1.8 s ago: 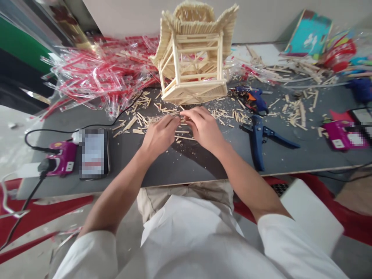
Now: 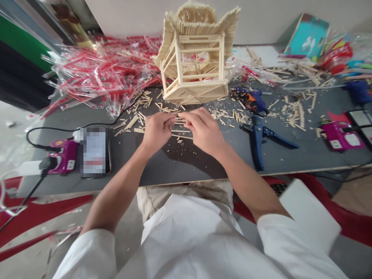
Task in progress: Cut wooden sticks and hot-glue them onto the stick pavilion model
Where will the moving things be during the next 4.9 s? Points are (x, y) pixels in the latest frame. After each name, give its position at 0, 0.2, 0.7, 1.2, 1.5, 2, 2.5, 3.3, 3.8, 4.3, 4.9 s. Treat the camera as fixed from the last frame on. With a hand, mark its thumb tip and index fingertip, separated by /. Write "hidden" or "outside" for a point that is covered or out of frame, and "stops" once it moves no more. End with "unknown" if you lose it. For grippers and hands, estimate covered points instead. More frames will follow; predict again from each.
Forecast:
thin wooden stick: (177, 119) (181, 118) (182, 118) (182, 119) (187, 119) stops
left hand: (170, 121)/(176, 123) (170, 118)/(175, 121) (174, 119)/(178, 121) (179, 120)/(182, 121) (182, 122)/(186, 123) (185, 123)/(187, 122) (185, 124)/(187, 121) (183, 126)/(183, 123) (185, 124)/(185, 124) (186, 124)/(185, 126) (190, 126)/(187, 123)
right hand: (191, 122)/(176, 118) (194, 115)/(186, 112) (190, 119)/(188, 118) (253, 200)/(253, 204) (258, 217)/(250, 212) (210, 138)/(201, 131) (190, 123)/(185, 123) (185, 123)/(187, 123) (188, 120)/(191, 122) (189, 121)/(192, 122) (190, 118)/(191, 123)

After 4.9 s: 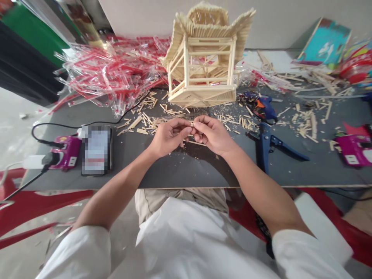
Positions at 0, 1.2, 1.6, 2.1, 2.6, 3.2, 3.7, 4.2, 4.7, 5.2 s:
blue cutting pliers: (268, 143) (268, 143) (268, 143) (268, 143) (268, 143) (265, 144) (262, 150) (199, 146) (199, 144) (195, 141)
thin wooden stick: (191, 124) (190, 124) (190, 124) (189, 124) (190, 125) (185, 122) (185, 120) (183, 116) (187, 121) (187, 124)
left hand: (193, 130)/(190, 126) (191, 128)/(188, 129) (190, 129)/(189, 128) (190, 128)/(189, 130) (192, 129)/(190, 131) (186, 123)/(186, 127) (185, 120)/(184, 124) (181, 118)/(181, 120) (187, 123)/(186, 125) (187, 125)/(188, 126)
right hand: (193, 122)/(195, 126) (192, 125)/(194, 128) (191, 125)/(193, 127) (188, 126)/(192, 128) (190, 127)/(194, 127) (252, 153)/(282, 139) (265, 157)/(256, 153) (202, 146)/(199, 158) (195, 146)/(196, 159) (188, 149)/(193, 157)

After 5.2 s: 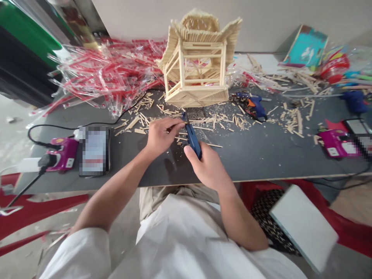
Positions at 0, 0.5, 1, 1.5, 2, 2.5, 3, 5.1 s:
blue cutting pliers: (192, 139) (192, 139) (192, 136) (191, 136) (191, 136) (204, 136) (255, 136) (247, 142)
thin wooden stick: (184, 122) (184, 122) (184, 123) (185, 123) (185, 123) (181, 130) (179, 136) (178, 128)
left hand: (184, 124)/(185, 125) (184, 124)/(186, 124) (184, 124)/(185, 124) (184, 122)/(186, 124) (184, 124)/(187, 123) (182, 131)/(183, 133) (180, 138)/(181, 142) (179, 128)/(179, 131)
right hand: (186, 146)/(191, 154) (184, 147)/(190, 153) (189, 142)/(191, 154) (190, 140)/(191, 154) (190, 142)/(189, 154) (204, 144)/(202, 156) (248, 145)/(245, 153) (189, 250)/(158, 224)

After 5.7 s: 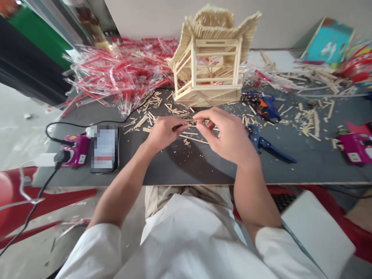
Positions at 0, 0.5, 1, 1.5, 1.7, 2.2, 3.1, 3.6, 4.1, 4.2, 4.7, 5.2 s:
blue hot glue gun with orange trigger: (264, 104) (264, 104) (264, 104) (264, 104) (264, 104) (264, 104) (267, 99) (268, 98) (297, 75) (285, 80) (239, 100) (237, 101)
thin wooden stick: (188, 126) (188, 132) (187, 135) (189, 133) (188, 126) (190, 127) (189, 119) (191, 119) (192, 120) (191, 120) (196, 121) (195, 121)
left hand: (188, 127)/(188, 127) (185, 131)/(186, 130) (185, 141)/(186, 139) (183, 133)/(186, 134) (179, 126)/(182, 127) (189, 129)/(188, 126) (186, 126)/(190, 120) (186, 123)/(188, 121) (187, 124)/(189, 120) (187, 124)/(189, 121) (190, 126)/(192, 123) (190, 127)/(192, 123)
right hand: (200, 127)/(192, 123) (191, 133)/(192, 135) (191, 141)/(190, 142) (202, 131)/(199, 134) (200, 132)/(198, 134) (197, 128)/(197, 131) unknown

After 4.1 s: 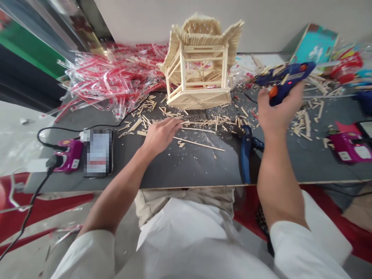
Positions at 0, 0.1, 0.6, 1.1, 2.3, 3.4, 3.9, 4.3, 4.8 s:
blue hot glue gun with orange trigger: (283, 78) (272, 82) (229, 102) (227, 103) (258, 105) (250, 113) stops
right hand: (266, 92)/(273, 81) (258, 96)/(272, 80) (227, 114)/(229, 103) (227, 114)/(228, 102) (254, 119)/(262, 114) (185, 142)/(177, 142) (183, 141)/(183, 142) (196, 127)/(195, 128) (194, 123)/(197, 122)

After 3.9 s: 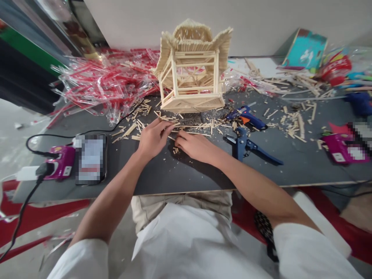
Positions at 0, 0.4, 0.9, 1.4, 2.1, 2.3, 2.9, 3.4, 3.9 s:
thin wooden stick: (176, 124) (179, 128) (180, 129) (176, 129) (181, 139) stops
left hand: (172, 128)/(174, 126) (174, 129)/(177, 129) (181, 131)/(181, 131) (181, 129)/(179, 129) (186, 134)/(183, 137) stops
right hand: (179, 145)/(178, 146) (191, 131)/(190, 133) (188, 128)/(192, 127) (188, 128)/(188, 126) (189, 126)/(190, 127) (189, 126)/(190, 126) (187, 127)/(189, 128) stops

